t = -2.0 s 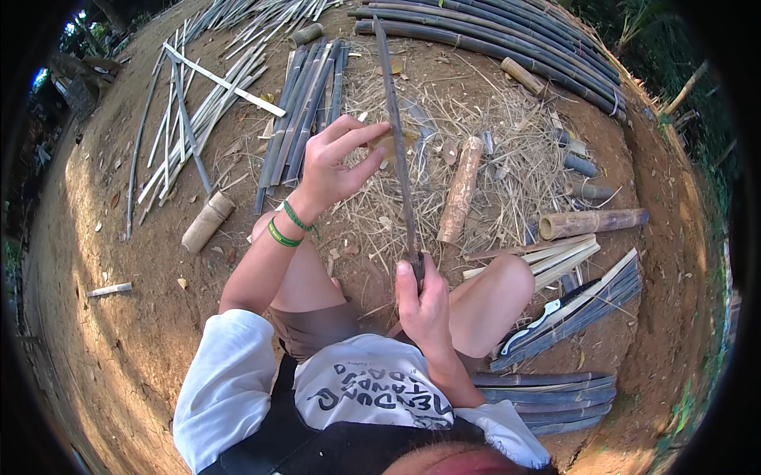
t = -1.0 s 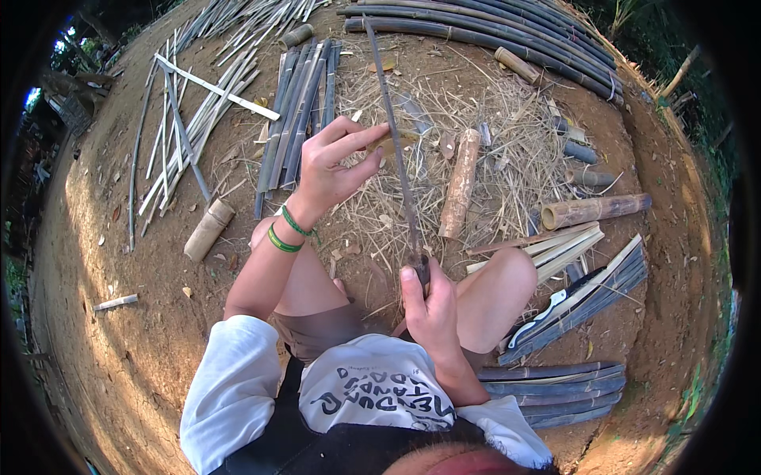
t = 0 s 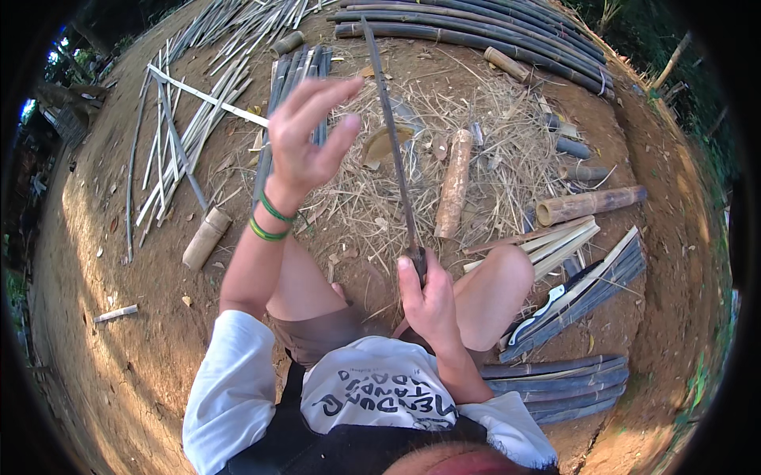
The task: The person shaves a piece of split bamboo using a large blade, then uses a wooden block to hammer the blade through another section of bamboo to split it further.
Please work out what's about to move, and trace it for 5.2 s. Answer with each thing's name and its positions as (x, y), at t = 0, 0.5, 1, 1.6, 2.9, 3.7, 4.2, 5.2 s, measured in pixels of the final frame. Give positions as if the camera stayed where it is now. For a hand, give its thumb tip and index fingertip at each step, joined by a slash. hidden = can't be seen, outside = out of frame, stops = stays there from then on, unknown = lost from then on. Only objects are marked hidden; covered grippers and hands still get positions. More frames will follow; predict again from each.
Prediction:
machete with wooden handle: (396, 152) (395, 162) (396, 148) (397, 169) (323, 64) (357, 113) (356, 118) (365, 165)
wooden block: (454, 184) (454, 184) (454, 184) (454, 184) (468, 153) (424, 68) (420, 118) (414, 137)
split bamboo piece: (385, 142) (379, 146) (382, 137) (389, 140) (351, 68) (389, 80) (384, 73) (386, 207)
left hand: (361, 114)/(364, 81) (511, 63)/(546, 4) unknown
right hand: (400, 261)/(406, 263) (402, 263)/(407, 266) (403, 255)/(409, 263) (399, 231)/(408, 244) (452, 164)/(462, 166) (442, 111)/(463, 74) (419, 140)/(442, 113) (406, 161)/(435, 154)

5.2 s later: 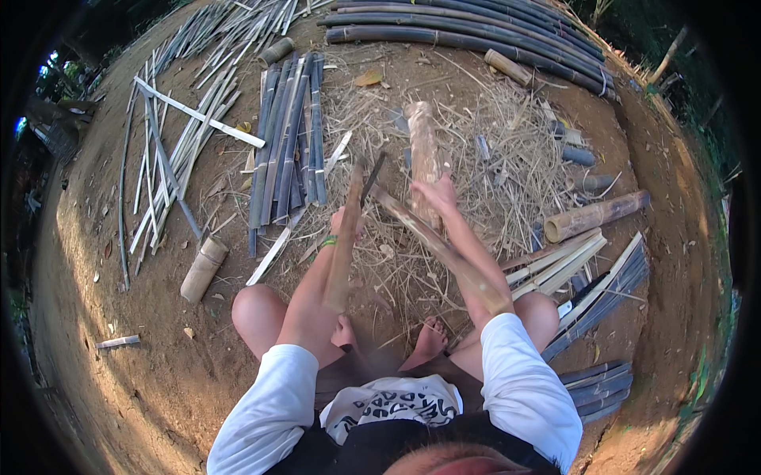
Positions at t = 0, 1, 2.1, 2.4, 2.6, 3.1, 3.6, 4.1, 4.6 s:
machete with wooden handle: (369, 186) (343, 188) (293, 219) (292, 215) (302, 198) (320, 149) (321, 141) (307, 150) (308, 162)
wooden block: (423, 160) (466, 203) stops
split bamboo piece: (392, 232) (389, 220) (388, 263) (387, 265) (385, 256) (394, 218) (613, 210) (577, 325) (570, 286)
left hand: (365, 216)/(355, 221) (326, 206)/(311, 221) (328, 184)/(307, 210) (324, 180)/(310, 199) (326, 182)/(312, 194) (312, 169)/(305, 183) (317, 163)/(311, 175) (300, 174)/(294, 185) (298, 182)/(289, 196)
right hand: (414, 184)/(443, 173) (399, 249)/(405, 249) (385, 322)/(401, 320) (380, 327)/(404, 319) (379, 328)/(400, 321) (377, 294)/(393, 291) (614, 217)/(629, 202) (645, 340)/(654, 320) (638, 253)/(629, 233)

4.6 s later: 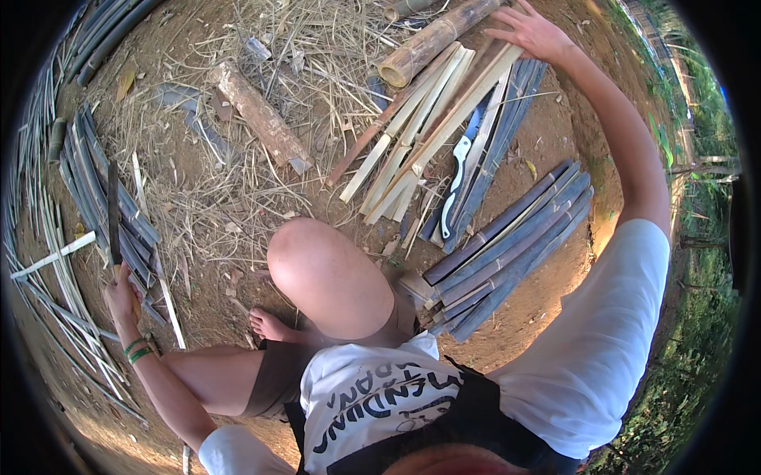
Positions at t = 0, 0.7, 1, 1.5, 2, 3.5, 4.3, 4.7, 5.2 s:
machete with wooden handle: (115, 232) (119, 212) (136, 199) (234, 107) (294, 156) (333, 79) stops
wooden block: (262, 115) (262, 115) (262, 115) (240, 114) (259, 111) (198, 169) (194, 176) stops
split bamboo piece: (442, 128) (420, 137) (428, 120) stops
thick brown bamboo tube: (438, 39) (438, 39) (438, 39) (438, 39) (438, 39) (437, 17) (316, 151) (326, 161) (89, 304)
left hand: (121, 260)/(129, 273) (126, 249)/(133, 262) (158, 240)/(149, 238) (267, 161)/(212, 147) (264, 148)/(253, 154) (216, 183)/(185, 187) (192, 252)/(217, 219) (246, 313)/(232, 265) unknown
right hand: (518, 49)/(490, 30) (428, 122)/(460, 129) (357, 109)/(357, 122) (262, 115)/(263, 119) (302, 162)/(305, 162) (418, 46)/(431, 22) (347, 66)/(357, 68) (377, 85)/(358, 74) (105, 252)/(96, 82)

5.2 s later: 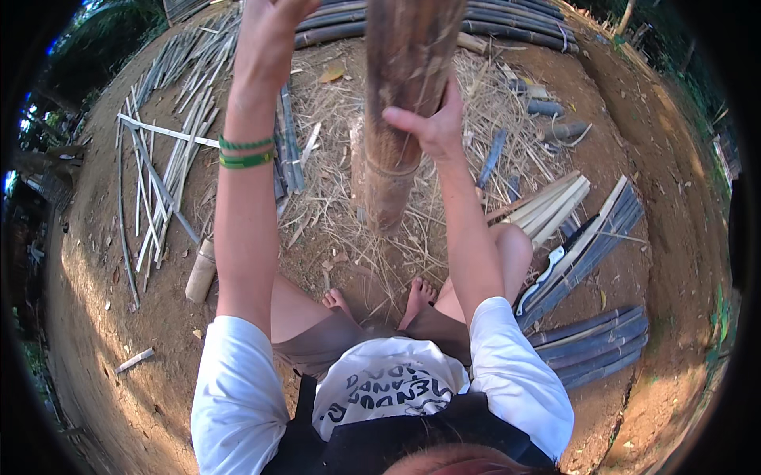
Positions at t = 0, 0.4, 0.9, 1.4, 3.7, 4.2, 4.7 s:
machete with wooden handle: (490, 164) (490, 164) (490, 164) (490, 164) (488, 164) outside outside
thick brown bamboo tube: (402, 107) (236, 63) (270, 36) (289, 32) hidden outside outside
left hand: outside outside (317, 62)/(246, 37) (333, 101)/(289, 35) unknown
right hand: (389, 114)/(425, 56) (275, 143)/(283, 66) (303, 40)/outside (231, 37)/outside (476, 188)/(485, 194) (466, 51)/(479, 74) outside

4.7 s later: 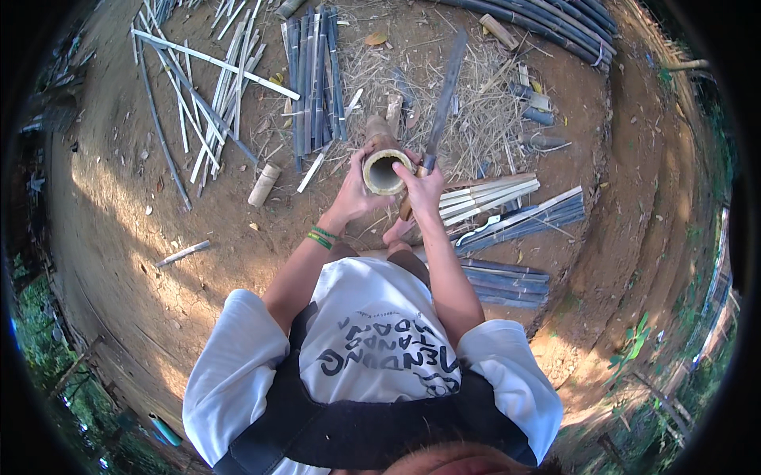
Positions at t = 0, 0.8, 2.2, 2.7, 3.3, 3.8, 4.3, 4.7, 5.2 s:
machete with wooden handle: (438, 125) (430, 107) (378, 103) (371, 103) (376, 107) (383, 118) (385, 130) (382, 130) (320, 78)
thick brown bamboo tube: (384, 164) (362, 126) (353, 96) (352, 97) (354, 100) (371, 104) (376, 107) (376, 101) (359, 73)
left hand: (393, 189)/(371, 147) (343, 112)/(349, 106) (333, 77)/(341, 79) (326, 81)/(334, 77) outside (444, 24)/outside (446, 76)/(478, 51) (430, 74)/(453, 55) (324, 126)/(323, 139)
right hand: (397, 166)/(411, 153) (386, 141)/(383, 152) (346, 165)/(356, 176) (339, 165)/(351, 176) (345, 167)/(356, 180) (355, 180)/(366, 192) (368, 179)/(374, 193) (367, 177)/(375, 191) (341, 135)/(327, 131)

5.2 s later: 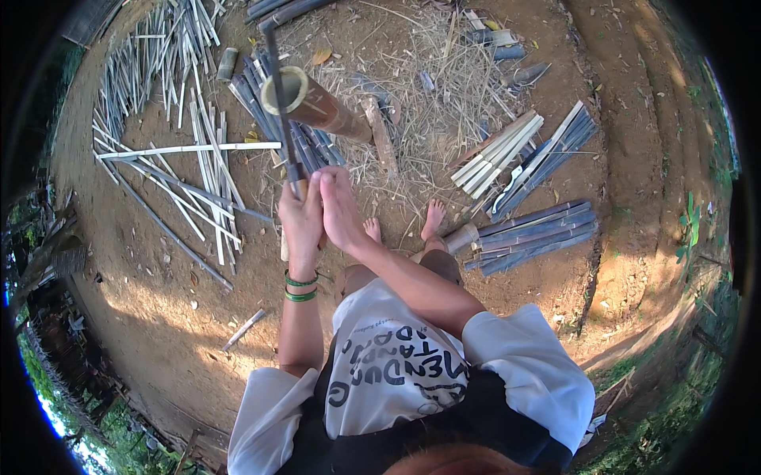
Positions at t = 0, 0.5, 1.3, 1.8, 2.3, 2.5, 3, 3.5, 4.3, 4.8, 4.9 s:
machete with wooden handle: (284, 125) (188, 151) (232, 164) (311, 108) (311, 131) (317, 122) (323, 134) (329, 140) (335, 171) (337, 164) (341, 161)
wooden block: (380, 137) (378, 138) (408, 136) outside (388, 74) hidden (429, 99) (406, 65) (385, 111) (374, 119) (328, 87)
thick brown bamboo tube: (315, 107) (291, 132) (306, 132) (333, 109) (325, 121) (332, 121) (331, 126) (337, 128) (346, 155) (336, 136) (336, 134)
left hand: (309, 177)/(316, 189) (246, 241)/(246, 240) (277, 241)/(272, 238) (331, 180)/(321, 194) (327, 176)/(320, 185) (332, 180)/(324, 189) (339, 186)/(334, 191) (341, 181)/(335, 185) (339, 187)/(335, 189) (348, 181)/(340, 186) (349, 179)/(341, 185)
right hand: (329, 178)/(316, 178) (376, 188)/(390, 174) (422, 171)/(428, 163) (516, 36)/outside (466, 145)/(447, 103) (493, 48)/outside (478, 178)/(466, 139) (491, 174)/(479, 114) (478, 181)/(453, 131) (450, 182)/(424, 136) (431, 181)/(402, 128)

